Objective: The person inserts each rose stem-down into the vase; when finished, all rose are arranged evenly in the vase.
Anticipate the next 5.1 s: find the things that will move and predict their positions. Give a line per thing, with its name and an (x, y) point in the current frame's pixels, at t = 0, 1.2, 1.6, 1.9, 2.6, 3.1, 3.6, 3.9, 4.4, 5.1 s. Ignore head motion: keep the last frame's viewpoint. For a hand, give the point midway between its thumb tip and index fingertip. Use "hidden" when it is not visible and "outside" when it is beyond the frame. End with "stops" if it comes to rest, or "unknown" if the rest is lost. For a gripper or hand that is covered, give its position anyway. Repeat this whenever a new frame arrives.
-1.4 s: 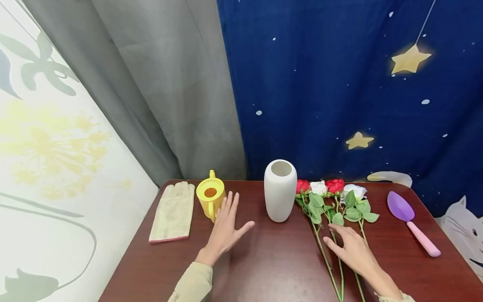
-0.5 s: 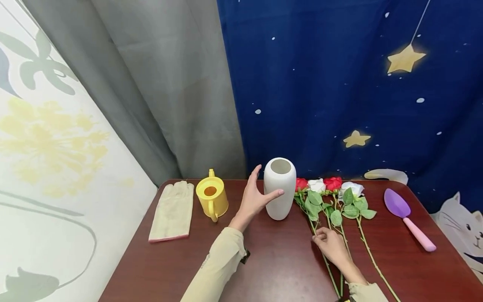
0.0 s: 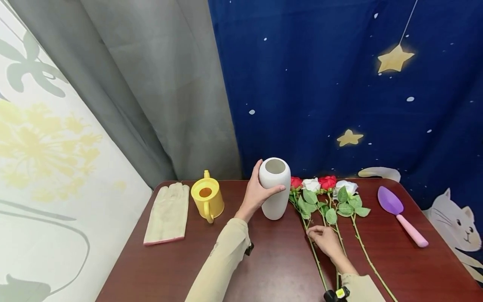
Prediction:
red rose: (305, 221) (328, 208) (347, 223) (357, 223) (376, 219) (383, 209) (389, 190) (385, 177) (376, 165) (365, 160)
right hand: (305, 234) (322, 226) (328, 228) (339, 227) (356, 220) (361, 210) (362, 188) (353, 174) (343, 165) (329, 160)

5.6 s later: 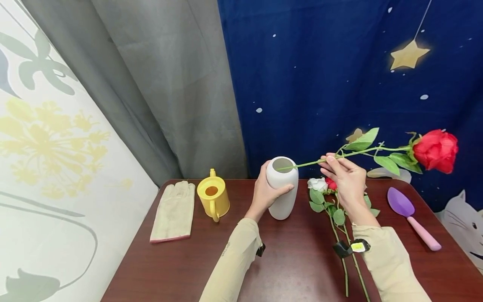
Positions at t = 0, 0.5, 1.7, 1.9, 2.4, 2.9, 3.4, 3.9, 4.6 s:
red rose: (365, 151) (356, 147) (322, 146) (311, 149) (274, 159) stops
right hand: (323, 157) (313, 156) (291, 165) (301, 174) (328, 205) (335, 227) (329, 225) (323, 224) (318, 233)

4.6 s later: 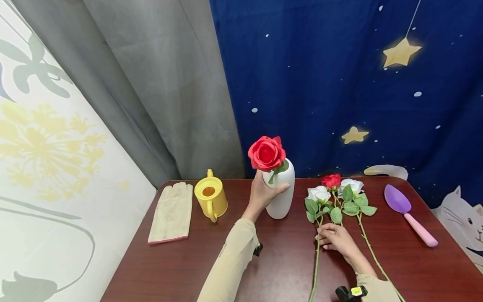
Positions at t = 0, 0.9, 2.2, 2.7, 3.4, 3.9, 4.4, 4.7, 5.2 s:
white rose: (321, 224) (337, 221) (370, 218) (373, 211) (379, 182) (374, 164) (367, 150) (363, 143) (364, 136)
right hand: (315, 232) (329, 221) (367, 215) (375, 208) (379, 181) (376, 164) (363, 152) (356, 146) (348, 141)

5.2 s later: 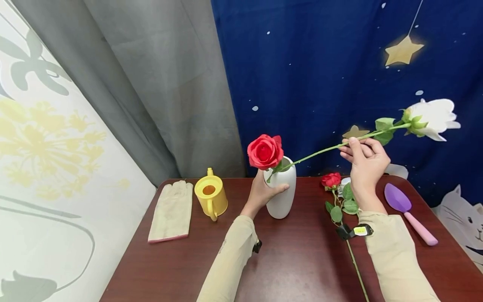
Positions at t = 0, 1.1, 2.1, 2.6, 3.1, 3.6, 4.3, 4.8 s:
white rose: (370, 135) (331, 144) (323, 142) (320, 140) (314, 136) (318, 132) (321, 124) (306, 128)
right hand: (350, 140) (312, 152) (304, 153) (301, 152) (296, 149) (303, 140) (304, 132) (288, 150)

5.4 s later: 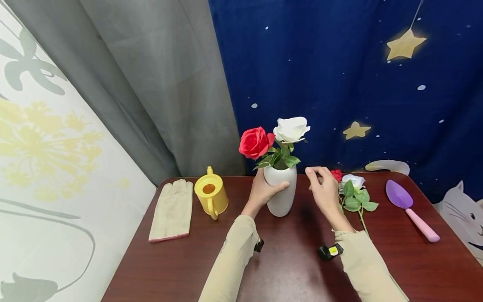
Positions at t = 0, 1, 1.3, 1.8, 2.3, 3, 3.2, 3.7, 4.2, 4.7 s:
red rose: (337, 178) (337, 178) (343, 216) (341, 219) (337, 220) (332, 218) (337, 216) (354, 203) (374, 195) (393, 182)
right hand: (303, 170) (342, 216) (340, 218) (336, 227) (330, 228) (324, 218) (328, 210) (340, 202) (353, 193) (362, 174)

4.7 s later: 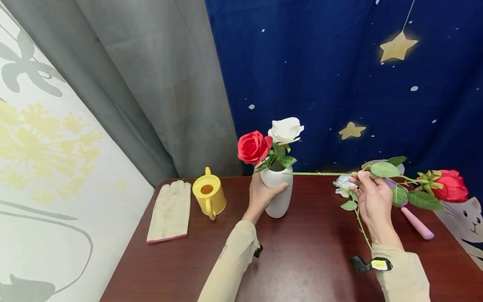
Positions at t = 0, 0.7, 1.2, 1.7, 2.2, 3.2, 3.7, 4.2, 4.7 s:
red rose: (380, 176) (377, 157) (368, 148) (354, 149) (344, 146) (316, 141) (305, 137) (308, 143) (308, 143)
right hand: (357, 173) (343, 156) (333, 150) (319, 154) (312, 152) (285, 159) (284, 164) (285, 171) (323, 196)

